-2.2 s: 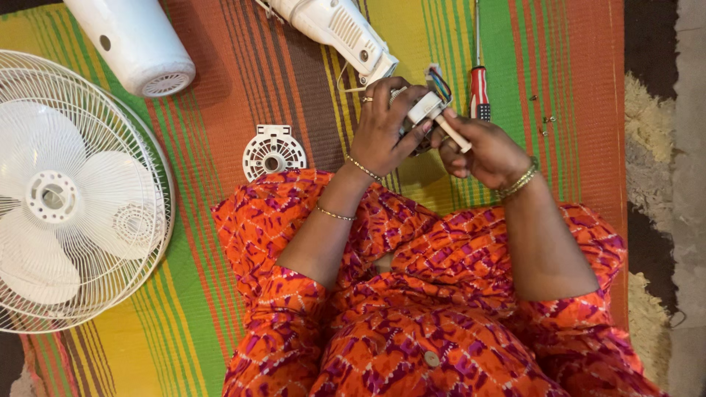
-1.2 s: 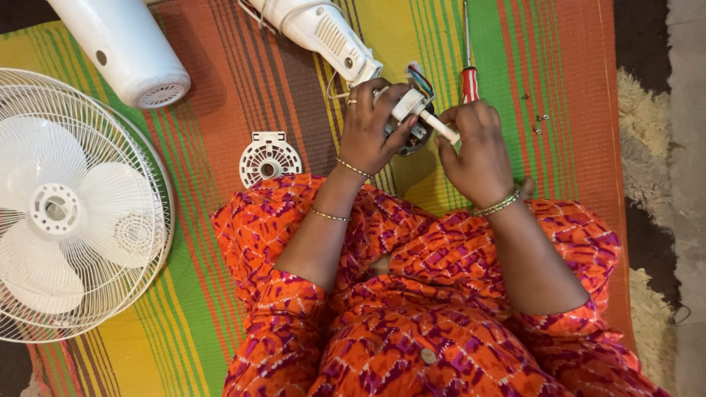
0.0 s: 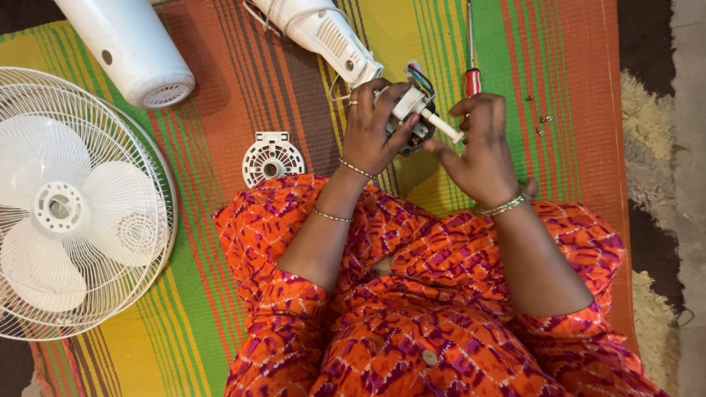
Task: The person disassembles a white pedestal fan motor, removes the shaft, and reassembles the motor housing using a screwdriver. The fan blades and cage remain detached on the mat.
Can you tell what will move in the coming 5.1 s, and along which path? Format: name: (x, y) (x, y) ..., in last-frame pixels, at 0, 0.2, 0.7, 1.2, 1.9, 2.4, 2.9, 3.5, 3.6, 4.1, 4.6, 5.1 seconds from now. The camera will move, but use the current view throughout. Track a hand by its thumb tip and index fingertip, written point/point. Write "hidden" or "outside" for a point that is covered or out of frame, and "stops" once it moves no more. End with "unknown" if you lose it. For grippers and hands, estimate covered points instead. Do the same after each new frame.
white plastic shaft knob: (449, 130) (442, 125) (440, 123) (451, 129) (450, 132) (449, 132) (447, 132) (449, 132) (451, 132) (452, 131) (454, 130) (510, 99)
right hand: (433, 137)/(456, 113) (447, 135)/(451, 139) (441, 131)/(449, 134) (438, 129)/(452, 126) (434, 141)/(464, 119) (441, 139)/(463, 120) (440, 130)/(452, 121) (440, 130)/(452, 127) (434, 132)/(453, 129) (433, 127)/(448, 119) (437, 127)/(447, 120) (498, 99)/(508, 91)

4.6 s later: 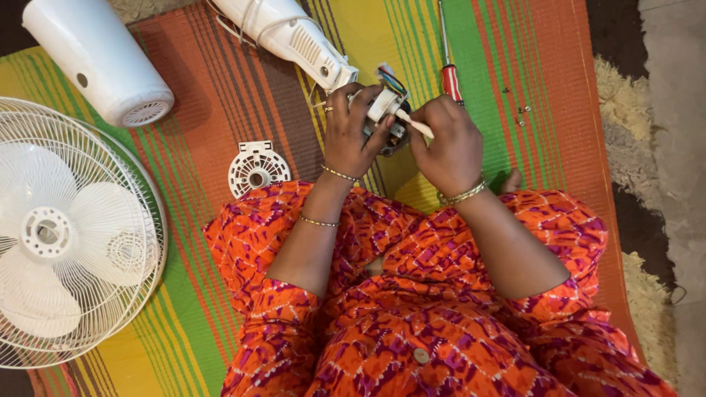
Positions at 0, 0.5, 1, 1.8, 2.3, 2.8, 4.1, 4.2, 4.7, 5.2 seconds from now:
white plastic shaft knob: (421, 128) (482, 95) (463, 100) stops
left hand: (391, 118)/(377, 88) (391, 123)/(364, 85) (386, 126)/(354, 78) (380, 134)/(354, 82) (381, 130)/(350, 79) (381, 129)/(349, 78) (379, 136)/(361, 95) stops
right hand: (412, 127)/(420, 119) (473, 95)/(482, 87) (431, 106)/(436, 67) (406, 138)/(392, 78) (418, 101)/(436, 85) (402, 122)/(410, 135) (404, 127)/(402, 148) (398, 126)/(403, 145) (397, 127)/(403, 143) (408, 114)/(399, 139)

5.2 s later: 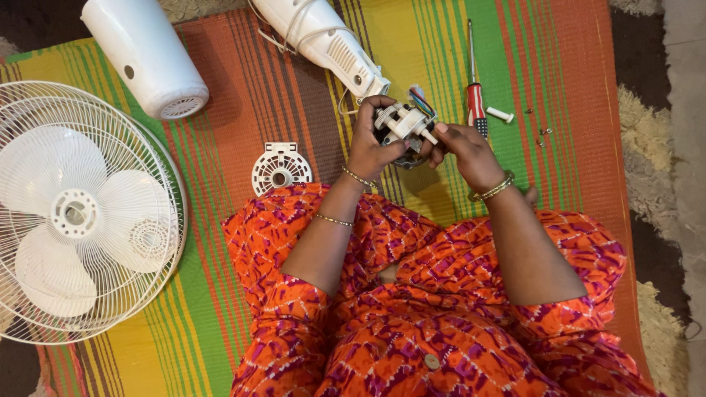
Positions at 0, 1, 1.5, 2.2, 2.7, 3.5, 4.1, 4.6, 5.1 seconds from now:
fan motor with white neck: (405, 128) (408, 128) (412, 130) (424, 133) (416, 123) (417, 128) (417, 120) stops
white plastic shaft knob: (500, 115) (498, 114) (498, 113) (506, 92) (489, 130) (474, 152) (461, 128) (463, 120) (454, 115)
left hand: (406, 143)/(392, 103) (406, 144)/(390, 102) (412, 142)/(391, 98) (433, 151)/(407, 108) (425, 131)/(391, 101) (421, 137)/(391, 109) (423, 130)/(389, 102) stops
right hand: (440, 125)/(428, 150) (458, 132)/(458, 127) (499, 126)/(505, 108) (501, 103)/(509, 91) (485, 135)/(490, 122) (470, 143)/(473, 136) (458, 122)/(459, 122) (458, 121)/(466, 113) (452, 103)/(455, 126)

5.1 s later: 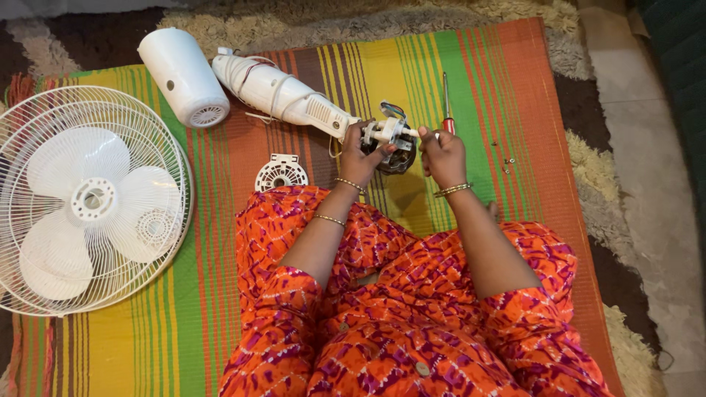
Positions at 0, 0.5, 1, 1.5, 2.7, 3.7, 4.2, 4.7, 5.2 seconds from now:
right hand: (422, 128)/(425, 149) (428, 143)/(436, 138) (432, 151)/(440, 142) (434, 149)/(442, 148) (433, 141)/(436, 155) (433, 137)/(434, 154) (432, 137)/(433, 155) (434, 133)/(429, 155) (432, 136)/(430, 148)

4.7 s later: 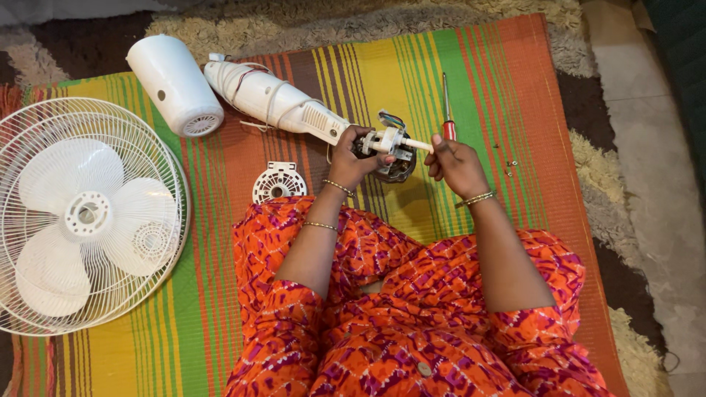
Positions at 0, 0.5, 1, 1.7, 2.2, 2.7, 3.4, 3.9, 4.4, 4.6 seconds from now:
right hand: (431, 137)/(427, 159) (429, 140)/(428, 152) (428, 153)/(434, 154) (427, 153)/(435, 148) (421, 151)/(434, 147) (425, 144)/(432, 151) (428, 149)/(437, 164) (434, 163)/(428, 160) (428, 164)/(423, 160) (427, 163)/(421, 157)

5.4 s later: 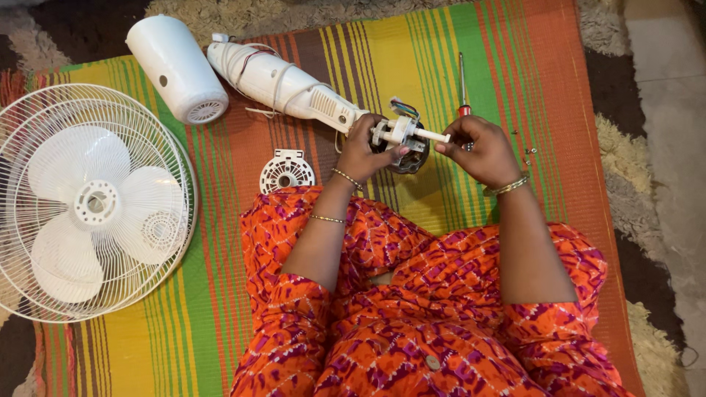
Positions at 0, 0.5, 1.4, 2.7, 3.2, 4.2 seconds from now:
red-handled screwdriver: (464, 109) (464, 109) (464, 109) (481, 96) (508, 97) (500, 131)
left hand: (409, 152)/(385, 127) (407, 154)/(384, 121) (410, 156)/(386, 124) (418, 155)/(393, 121) (411, 155)/(390, 122) (398, 144)/(373, 109)
right hand: (438, 149)/(449, 139) (437, 141)/(450, 136) (440, 124)/(446, 156) (486, 112)/(496, 112) (575, 99)/(564, 99) (569, 130)/(552, 125)

